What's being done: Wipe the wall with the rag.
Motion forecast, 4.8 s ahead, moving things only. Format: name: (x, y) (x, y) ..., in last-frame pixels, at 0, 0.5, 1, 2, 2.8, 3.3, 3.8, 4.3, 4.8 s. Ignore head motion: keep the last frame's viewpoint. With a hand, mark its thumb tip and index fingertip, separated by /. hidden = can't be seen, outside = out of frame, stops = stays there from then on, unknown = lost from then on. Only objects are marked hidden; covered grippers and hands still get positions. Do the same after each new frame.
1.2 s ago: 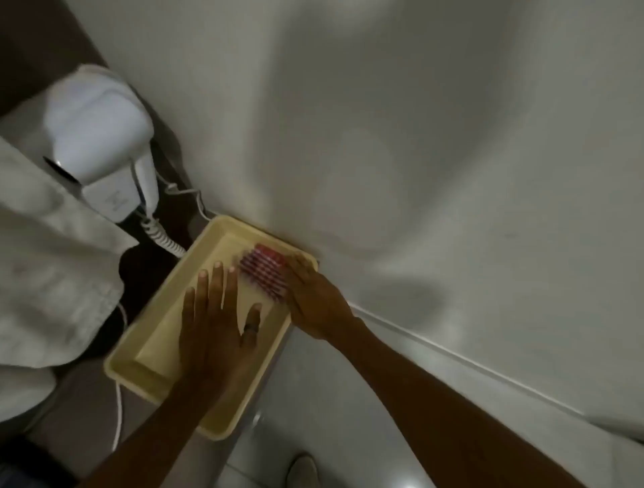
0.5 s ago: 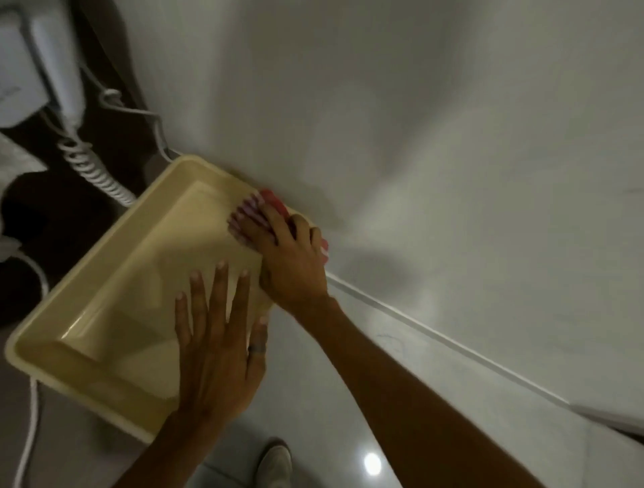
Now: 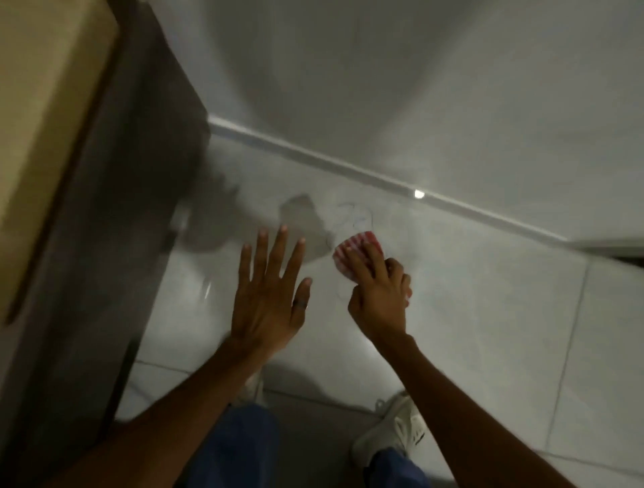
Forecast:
red and white checked rag: (358, 257) (386, 273) (378, 249) (342, 229) (356, 296) (365, 282) (338, 221) (422, 271) (347, 267)
left hand: (308, 279)/(297, 235) (310, 276)/(302, 252) stops
right hand: (362, 290)/(349, 251) (371, 287)/(381, 263) (365, 258)/(370, 234) (327, 237)/(335, 213) (354, 313)/(341, 293) (360, 296)/(351, 276) (322, 231)/(326, 204) (409, 272)/(422, 254) (332, 277)/(336, 252)

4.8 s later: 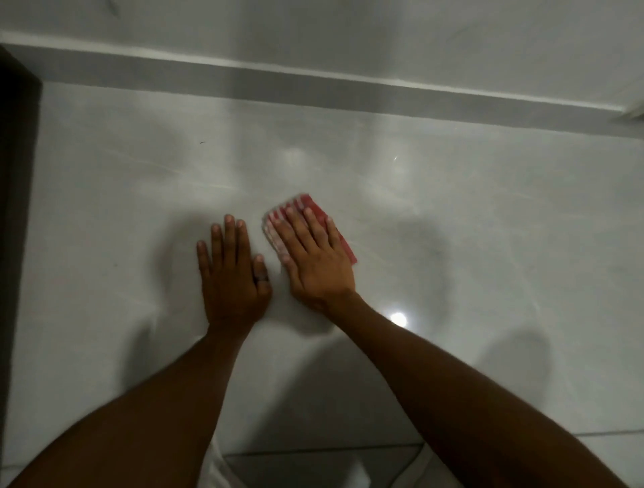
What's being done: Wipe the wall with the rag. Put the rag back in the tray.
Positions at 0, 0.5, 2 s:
red and white checked rag: (305, 232) (290, 154) hidden
right hand: (286, 253)/(282, 214) (274, 174)/(267, 131) unknown

